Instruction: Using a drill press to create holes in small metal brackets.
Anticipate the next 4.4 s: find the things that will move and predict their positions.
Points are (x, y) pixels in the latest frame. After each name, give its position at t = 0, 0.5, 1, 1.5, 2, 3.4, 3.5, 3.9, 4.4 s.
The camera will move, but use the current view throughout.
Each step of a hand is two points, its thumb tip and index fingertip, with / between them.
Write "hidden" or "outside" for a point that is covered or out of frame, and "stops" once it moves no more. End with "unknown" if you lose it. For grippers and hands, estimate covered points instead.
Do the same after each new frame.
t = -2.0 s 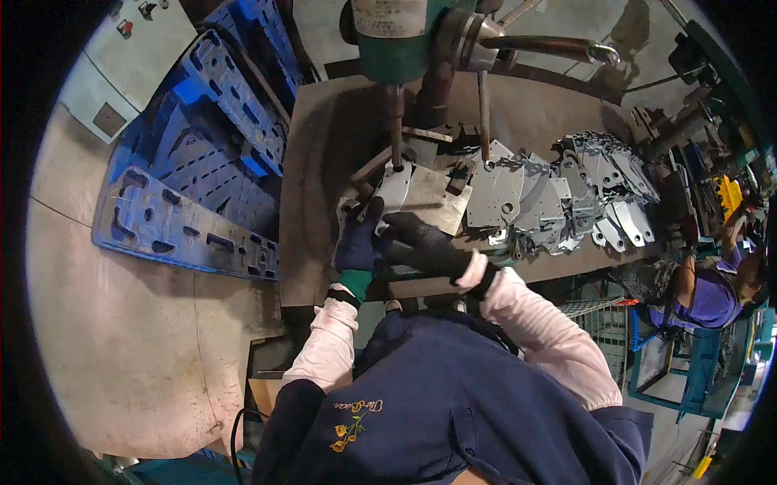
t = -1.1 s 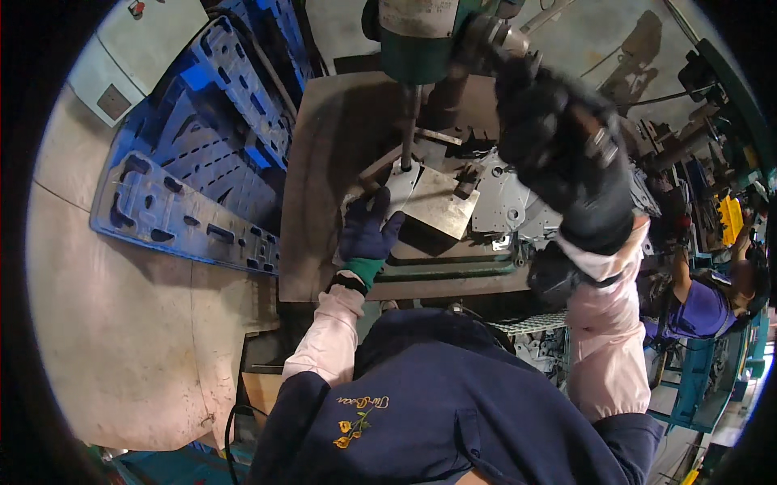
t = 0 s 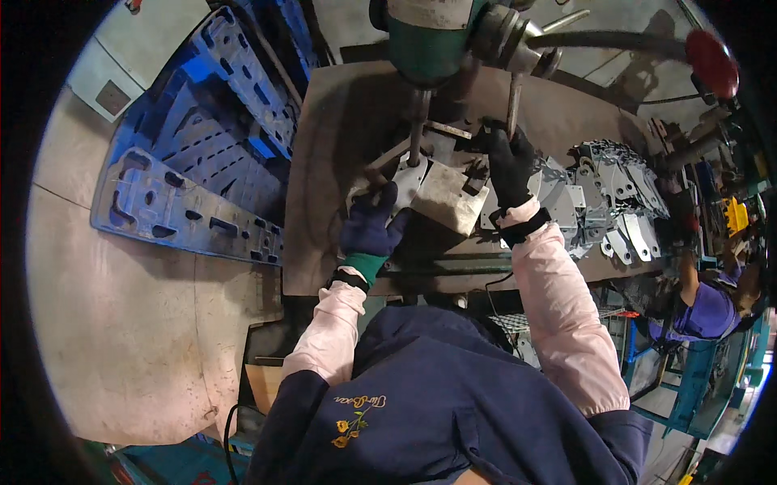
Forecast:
three-spoke drill press feed handle: (522, 46) (533, 42) (558, 47) (522, 43) (514, 37) (500, 38) stops
curved flat metal bracket: (407, 182) (406, 185) (415, 181) (406, 185) (397, 214) (359, 220) (365, 218) (366, 229) (366, 229)
curved flat metal bracket: hidden hidden hidden hidden hidden (499, 198) (499, 198) (500, 189) (481, 231)
left hand: (405, 217)/(393, 187) (404, 217)/(391, 188) (417, 213)/(404, 181) (405, 215)/(392, 183) (393, 248)/(382, 215) (365, 243)/(340, 223) (371, 240)/(348, 217) (418, 264)/(413, 237) (458, 261)/(473, 253)
right hand: (494, 128)/(484, 121) (507, 117)/(501, 105) (548, 71)/(544, 63) (483, 139)/(477, 129) (594, 58)/(554, 44) (494, 234)/(494, 222) (481, 232)/(482, 226) (493, 225)/(492, 218) (452, 286)/(451, 272)

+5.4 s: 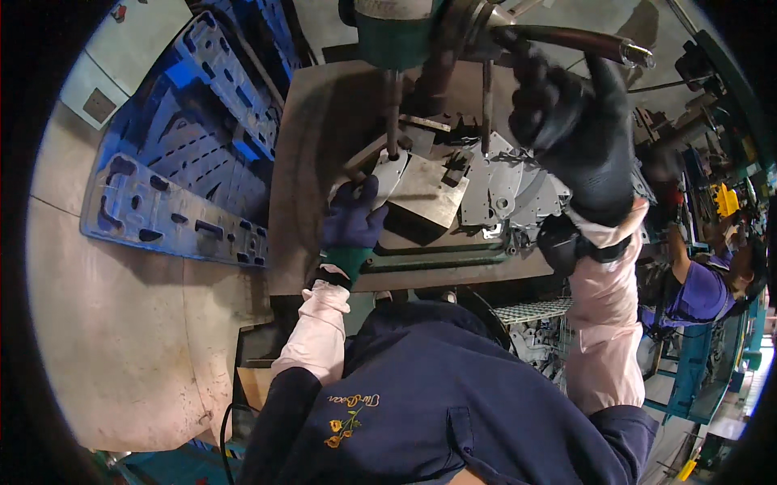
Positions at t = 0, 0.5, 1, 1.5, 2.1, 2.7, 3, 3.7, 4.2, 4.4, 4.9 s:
three-spoke drill press feed handle: (488, 30) (475, 27) (494, 31) (494, 35) (499, 38) (489, 36) (504, 36) (487, 31) (482, 31) (475, 29) (481, 30)
curved flat metal bracket: (386, 178) (386, 178) (387, 178) (388, 177) (389, 178) (384, 180) (390, 176) (385, 178) (376, 214) (342, 224) (342, 214)
left hand: (382, 212)/(373, 181) (384, 208)/(374, 178) (385, 210)/(376, 177) (384, 209)/(376, 178) (381, 213)/(375, 179) (379, 215)/(369, 179) (387, 211)/(377, 175) (382, 211)/(374, 174) (367, 255)/(359, 220) (345, 265)/(330, 237) (352, 241)/(331, 218)
right hand: (588, 56)/(512, 41) (558, 56)/(496, 25) (481, 103)/(444, 117) (467, 107)/(457, 123) (476, 106)/(469, 100) (470, 95)/(472, 84) (493, 57)/(498, 45) (461, 119)/(440, 133) (538, 2)/(516, 20) (540, 9)/(490, 17) (574, 14)/(481, 13)

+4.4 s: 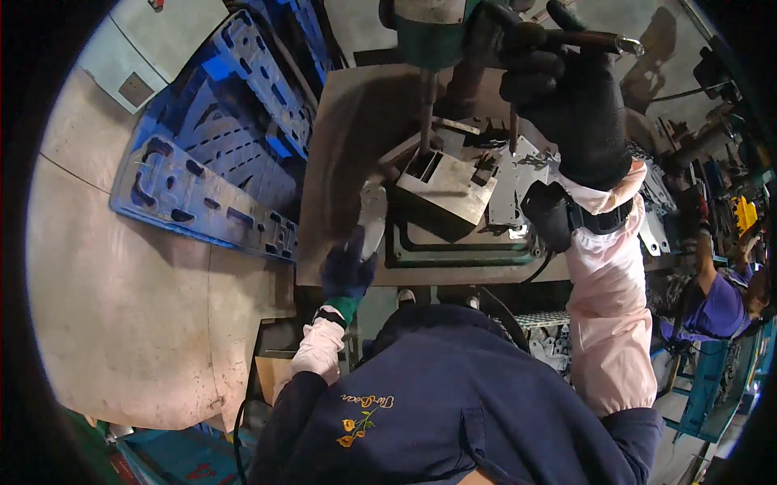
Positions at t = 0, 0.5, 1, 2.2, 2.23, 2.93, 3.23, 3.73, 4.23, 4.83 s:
three-spoke drill press feed handle: (503, 34) (509, 35) (513, 36) (517, 35) (517, 35) (517, 35) (517, 35) (515, 31) (502, 28) (520, 38)
curved flat metal bracket: hidden hidden hidden (513, 209) (511, 213) (428, 204) (425, 207) (418, 176) stops
left hand: (374, 258)/(360, 230) (381, 236)/(362, 212) (383, 241)/(364, 215) (411, 253)/(415, 229) (418, 258)/(426, 235) (411, 252)/(407, 220) (420, 240)/(412, 203) (414, 209)/(404, 177) stops
right hand: (558, 15)/(516, 22) (587, 19)/(508, 19) (582, 18)/(525, 23) (511, 256)/(506, 244) (509, 263)/(504, 250) (456, 236)/(451, 220) (581, 141)/(544, 137) (568, 76)/(530, 28) (559, 39)/(517, 25) (492, 120)/(468, 112)

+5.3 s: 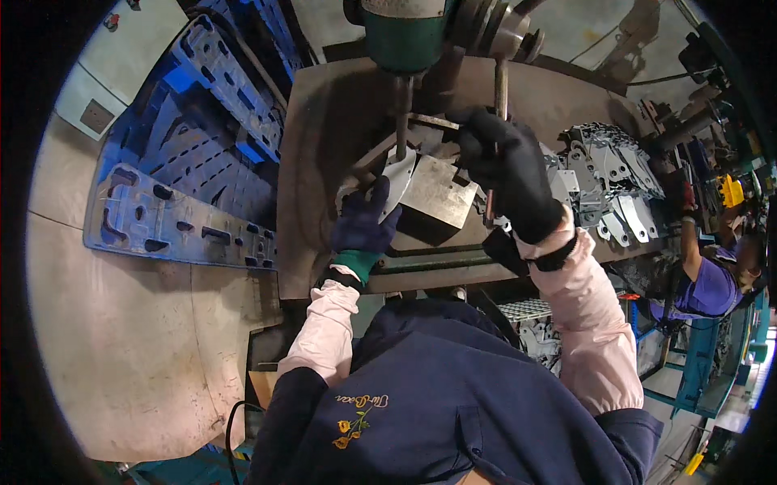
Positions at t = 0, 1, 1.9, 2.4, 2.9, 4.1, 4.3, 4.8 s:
curved flat metal bracket: (396, 181) (394, 212) (463, 265) (462, 273) (463, 276) (487, 270) (492, 273) (502, 272)
left hand: (397, 211)/(385, 179) (393, 250)/(380, 215) (445, 299)/(436, 242) (449, 306)/(443, 249) (451, 308)/(436, 250) (461, 289)/(466, 272) (468, 293)/(473, 273) (477, 289)/(482, 273)
right hand: (470, 142)/(451, 125) (528, 118)/(485, 126) (491, 261)/(479, 251) (492, 264)/(478, 256) (493, 257)/(481, 263) (521, 256)/(511, 250) (531, 257)/(520, 241) (527, 276)/(533, 258)

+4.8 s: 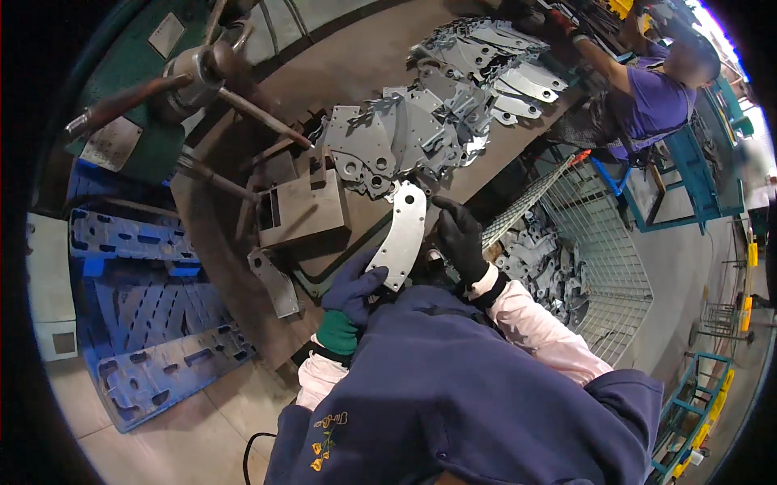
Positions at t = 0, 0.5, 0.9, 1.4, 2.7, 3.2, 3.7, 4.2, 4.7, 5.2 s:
curved flat metal bracket: (403, 238) (403, 239) (399, 245) (401, 245) (450, 215) (427, 237) (411, 238) (409, 234) (413, 231) (423, 232)
left hand: (385, 271)/(389, 251) (388, 271)/(392, 250) (383, 278)/(388, 258) (380, 278)/(385, 259) (404, 276)/(427, 242) (408, 285)/(408, 265) (386, 273)/(389, 257) (376, 261)/(387, 244) (384, 272)/(389, 248) (391, 266)/(398, 249)
right hand: (439, 219)/(434, 200) (424, 231)/(418, 213) (419, 232)/(413, 212) (427, 226)/(427, 201) (477, 216)/(463, 187) (443, 224)/(437, 209) (469, 200)/(457, 189) (475, 202)/(455, 199) (446, 215)/(430, 222) (448, 207)/(433, 208)

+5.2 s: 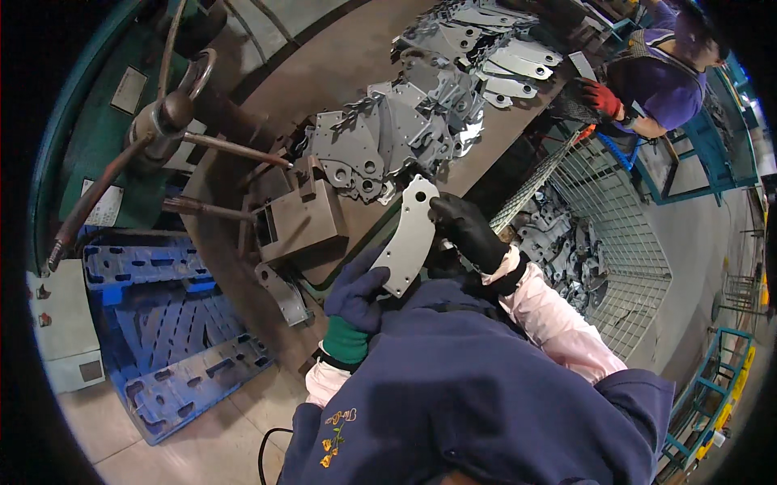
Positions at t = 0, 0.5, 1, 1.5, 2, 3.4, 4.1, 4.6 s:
curved flat metal bracket: (412, 238) (413, 244) (413, 242) (378, 253) (271, 302) (227, 223) stops
left hand: (384, 273)/(390, 255) (375, 274)/(375, 247) (376, 269)/(373, 241) (389, 293)/(349, 251) (311, 323)/(268, 316) (241, 267)/(230, 258) (265, 315)/(255, 303) (366, 292)/(361, 280)
right hand: (436, 209)/(424, 210) (438, 205)/(426, 209) (439, 212)/(425, 207) (403, 220)/(395, 218) (341, 251)/(330, 255) (420, 205)/(409, 202) (388, 181)/(381, 189) (405, 176)/(401, 182)

